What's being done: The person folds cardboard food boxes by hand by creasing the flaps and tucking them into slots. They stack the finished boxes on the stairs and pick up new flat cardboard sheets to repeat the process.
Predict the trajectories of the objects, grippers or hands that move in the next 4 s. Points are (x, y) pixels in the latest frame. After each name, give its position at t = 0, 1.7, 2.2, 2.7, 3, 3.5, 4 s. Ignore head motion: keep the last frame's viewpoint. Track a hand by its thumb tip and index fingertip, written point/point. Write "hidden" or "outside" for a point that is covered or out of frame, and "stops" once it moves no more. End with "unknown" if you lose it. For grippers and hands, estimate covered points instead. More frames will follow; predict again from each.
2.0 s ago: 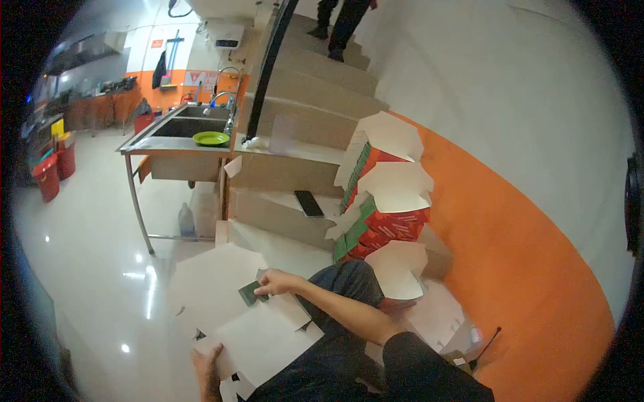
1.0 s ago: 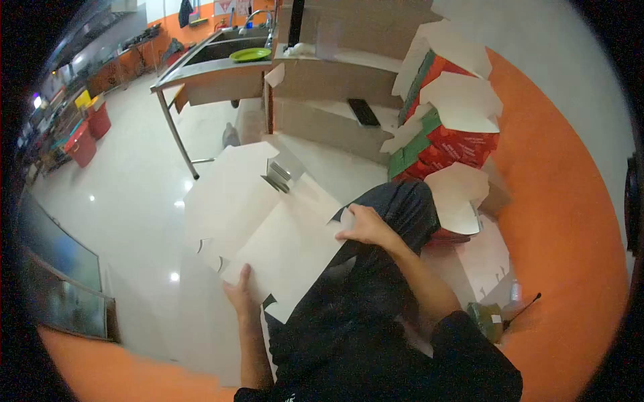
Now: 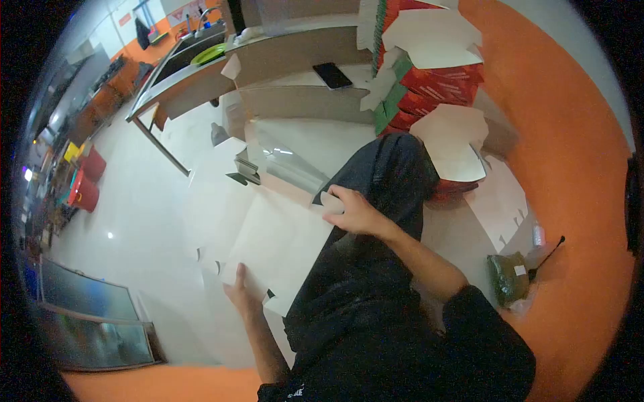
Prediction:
flat white cardboard box blanks: (257, 223) (267, 235) (263, 231) (258, 226) (255, 222) (247, 206) (287, 205)
left hand: (242, 265)/(231, 260) (232, 273)/(228, 261) unknown
right hand: (326, 215)/(329, 201) (321, 275)/(323, 269) unknown

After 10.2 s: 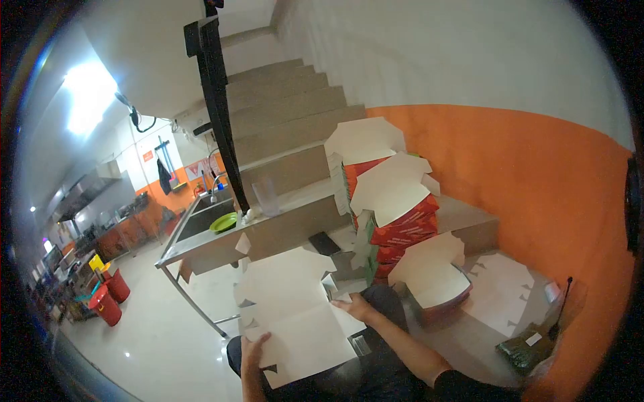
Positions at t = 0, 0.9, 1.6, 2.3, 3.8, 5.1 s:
flat white cardboard box blanks: (295, 315) (297, 310) (294, 322) (301, 358) (301, 354) (303, 362)
left hand: (268, 334)/(263, 328) (271, 333)/(267, 329) (257, 341)/(257, 339) (279, 385)/(275, 383) (272, 387)/(274, 383) (271, 373)/(263, 374)
right hand: (331, 303)/(338, 298) (333, 301)/(338, 292) (337, 306)/(339, 307) (340, 333)/(337, 326) (366, 375)/(355, 365) (329, 338)/(330, 323)

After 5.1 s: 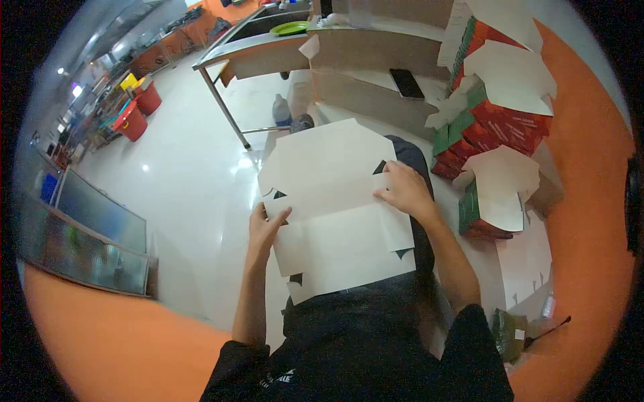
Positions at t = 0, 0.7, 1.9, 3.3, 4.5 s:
left hand: (290, 211)/(279, 207) (303, 201)/(299, 193) (300, 203)/(300, 197) (282, 209)/(282, 209) (293, 234)/(283, 221)
right hand: (378, 192)/(388, 174) (386, 190)/(390, 176) (392, 189)/(391, 176) (406, 207)/(409, 195) (390, 238)/(414, 224)

